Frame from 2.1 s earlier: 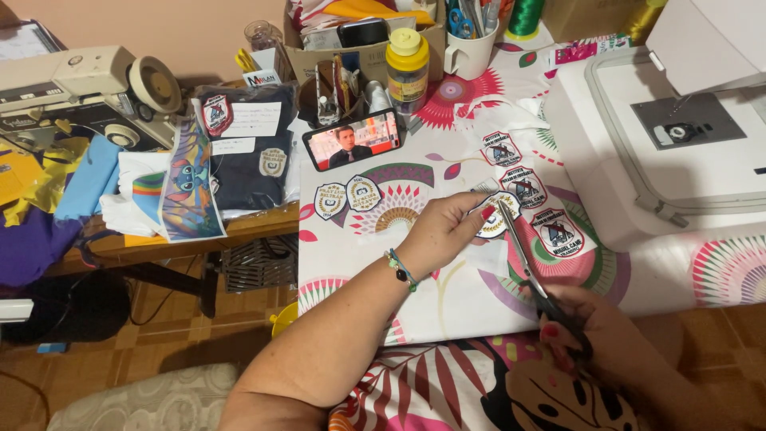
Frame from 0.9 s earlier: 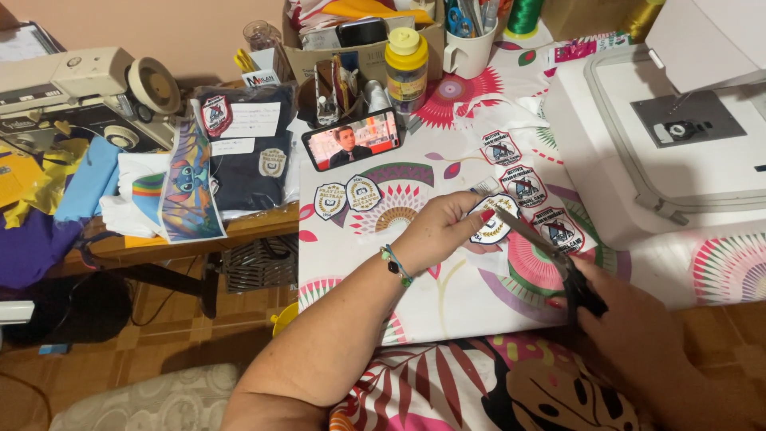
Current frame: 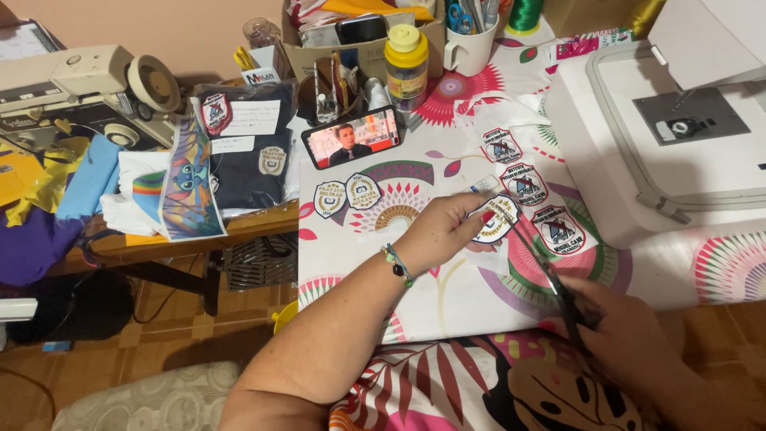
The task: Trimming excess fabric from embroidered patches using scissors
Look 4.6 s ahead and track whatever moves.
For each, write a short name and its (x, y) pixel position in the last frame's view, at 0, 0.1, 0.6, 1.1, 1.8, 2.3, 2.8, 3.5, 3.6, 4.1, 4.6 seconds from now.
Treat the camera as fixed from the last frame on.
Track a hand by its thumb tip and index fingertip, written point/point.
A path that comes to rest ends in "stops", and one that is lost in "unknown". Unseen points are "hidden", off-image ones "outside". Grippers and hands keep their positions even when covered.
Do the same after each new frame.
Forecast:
black-handled scissors: (554, 280) (558, 266) (552, 278) (556, 270) (556, 268) (557, 267) (559, 267) (523, 295) (500, 291) (521, 301) (533, 285)
white and gold shield patch: (494, 219) (494, 219) (498, 223) (492, 215) (494, 208) (494, 204) (496, 198) (494, 197) stops
left hand: (488, 215)/(501, 219) (489, 214)/(499, 220) (493, 222)/(504, 220) (489, 215)/(493, 210) (489, 219)/(495, 201) (488, 220)/(495, 189) (485, 224)/(495, 184) (483, 208)/(494, 183) (480, 207)/(491, 181) (476, 195)/(486, 187) (475, 192)/(483, 184)
right hand: (549, 322)/(555, 278) (571, 316)/(566, 267) (557, 330)/(546, 292) (558, 318)/(548, 288) (555, 316)/(548, 283) (553, 315)/(546, 282) (554, 313)/(547, 286) (559, 335)/(538, 307) (548, 324)/(505, 287) (546, 335)/(518, 298) (551, 327)/(534, 301)

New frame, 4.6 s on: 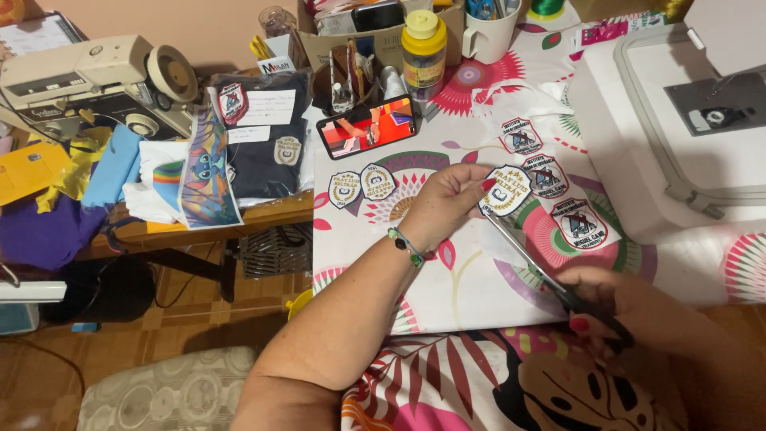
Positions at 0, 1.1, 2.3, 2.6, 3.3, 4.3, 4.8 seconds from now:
black-handled scissors: (551, 280) (494, 281) (474, 277) stops
white and gold shield patch: (505, 190) (480, 176) (458, 143) (456, 140) (459, 141) (461, 141) (465, 143)
small white lighter: hidden hidden (504, 161) (494, 168) stops
left hand: (492, 184)/(501, 176) (470, 169)/(472, 165) (451, 159)/(439, 170) (459, 153)/(450, 162) (450, 157)/(438, 171) (450, 157)/(437, 171) (456, 160)/(443, 172)
right hand: (568, 324)/(551, 297) (523, 319)/(507, 272) (503, 126)/(493, 171) (489, 144)/(488, 178) (502, 139)/(489, 175) (489, 152)/(478, 177) (496, 149)/(482, 172)

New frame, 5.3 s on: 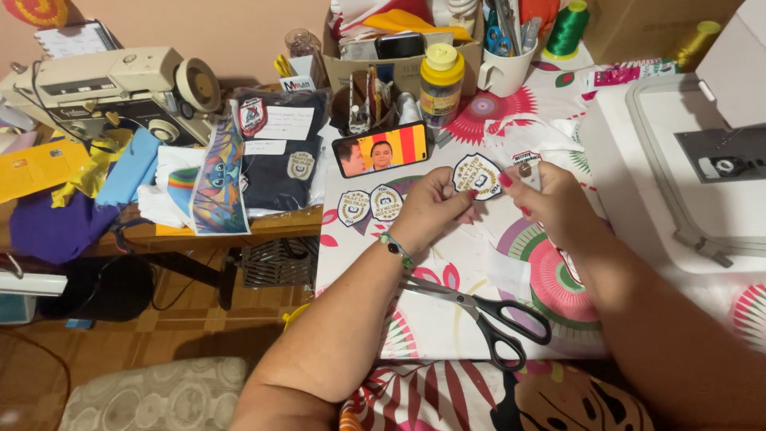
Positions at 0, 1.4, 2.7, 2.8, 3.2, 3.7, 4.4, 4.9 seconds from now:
white and gold shield patch: (478, 177) (478, 170) (481, 170) (482, 169) (479, 160) (482, 162) (480, 162) (481, 178)
small white lighter: (529, 177) (530, 181) (531, 181) (531, 181) (514, 197) (503, 211) (513, 198) (525, 178)
left hand: (476, 192)/(465, 194) (484, 190)/(481, 195) (484, 193)/(483, 196) (475, 186)/(475, 192) (466, 174)/(465, 175) (467, 175)/(467, 178) (470, 177)/(469, 182) (478, 185)/(471, 175)
right hand: (505, 182)/(508, 183) (500, 181)/(499, 186) (500, 180)/(498, 183) (504, 179)/(502, 185) (515, 171)/(492, 197) (500, 185)/(487, 210) (514, 174)/(496, 196) (504, 180)/(505, 177)

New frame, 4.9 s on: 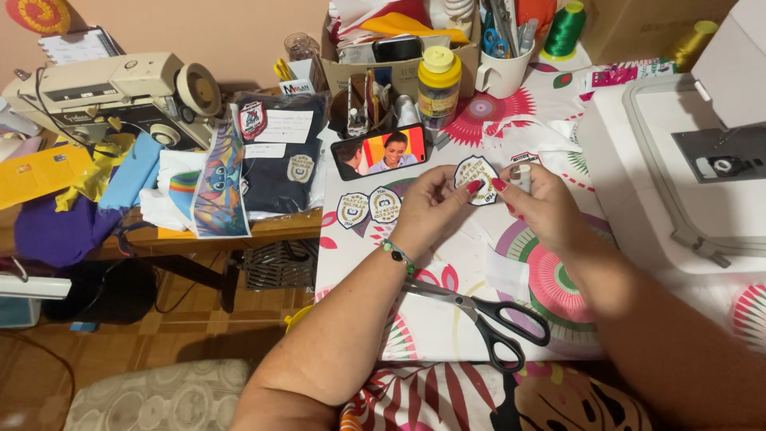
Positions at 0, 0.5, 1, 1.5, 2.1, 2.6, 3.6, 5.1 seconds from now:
small white lighter: (521, 180) (501, 205) (505, 199) (521, 186) (504, 204) (512, 193) (522, 191) (530, 184)
left hand: (473, 187)/(467, 177) (459, 182)/(456, 185) (462, 183)/(459, 185) (464, 184)/(460, 186) (463, 185)/(459, 186) (465, 185)/(462, 185) (467, 178)/(465, 192) (480, 196)/(477, 200)
right hand: (499, 182)/(500, 179) (502, 187)/(489, 210) (510, 184)/(494, 204) (535, 156)/(505, 185) (507, 182)/(494, 208) (519, 177)/(499, 197) (495, 195)/(496, 190) (494, 192)/(495, 184)

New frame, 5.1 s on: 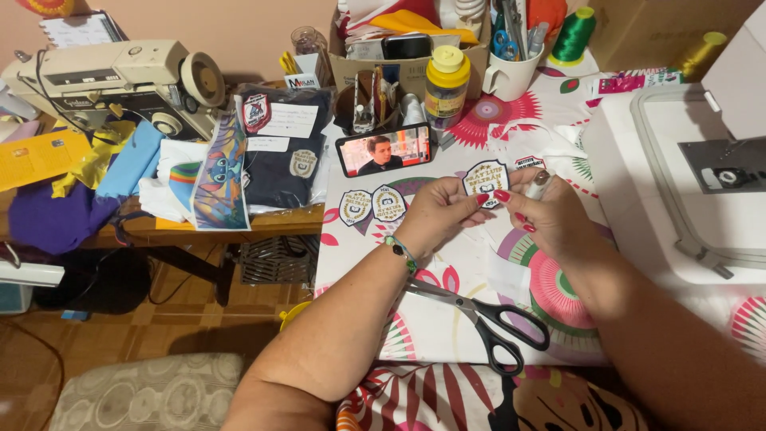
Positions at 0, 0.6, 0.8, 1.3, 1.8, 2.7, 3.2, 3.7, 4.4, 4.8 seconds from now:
small white lighter: (536, 188) (522, 198) (515, 207) (500, 211) (503, 207) (510, 199) hidden hidden (539, 175) (532, 189)
left hand: (485, 198)/(481, 202) (475, 193)/(471, 196) (469, 195)/(461, 199) (480, 207)/(476, 202) (479, 209)/(476, 203) (481, 211)/(481, 202) (480, 211)/(482, 201) (482, 211)/(484, 202) (490, 201)/(488, 199) (472, 201)/(470, 199)
right hand: (499, 195)/(501, 187) (532, 166)/(500, 199) (517, 176)/(500, 214) (494, 188)/(490, 222) (497, 193)/(491, 227) (515, 179)/(508, 220) (513, 187)/(504, 218) (511, 187)/(501, 218) (513, 174)/(511, 176) (536, 164)/(516, 194)

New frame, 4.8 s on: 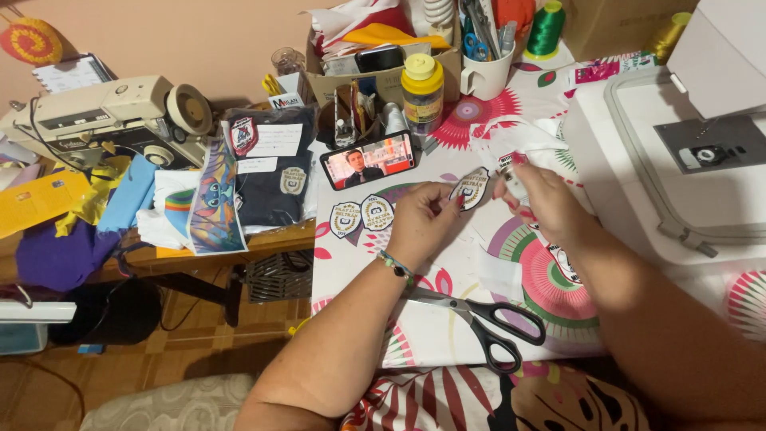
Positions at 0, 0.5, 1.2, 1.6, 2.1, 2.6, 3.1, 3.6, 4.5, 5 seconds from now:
white and gold shield patch: (469, 189) (474, 196) (479, 196) (478, 202) (476, 208) (478, 202) (478, 208) (475, 214) (471, 202) (473, 203)
small white lighter: (515, 184) (501, 196) (522, 175) (519, 179) (513, 184) (510, 187) (510, 195) (508, 203) (518, 180) hidden
left hand: (458, 202)/(456, 199) (464, 204)/(463, 203) (472, 202)/(472, 202) (469, 202)/(467, 202) (470, 201)/(467, 206) (471, 201)/(470, 205) (472, 212)/(471, 213) (472, 212)/(476, 204) (462, 201)/(465, 195) (468, 206)/(471, 194)
right hand: (515, 159)/(500, 191) (505, 177)/(499, 209) (494, 182)/(496, 179) (490, 184)/(494, 184) (483, 187)/(486, 192) (469, 194)/(476, 191) (484, 199)/(478, 178) (486, 202)/(479, 192) (497, 182)/(496, 175) (488, 190)/(483, 217)

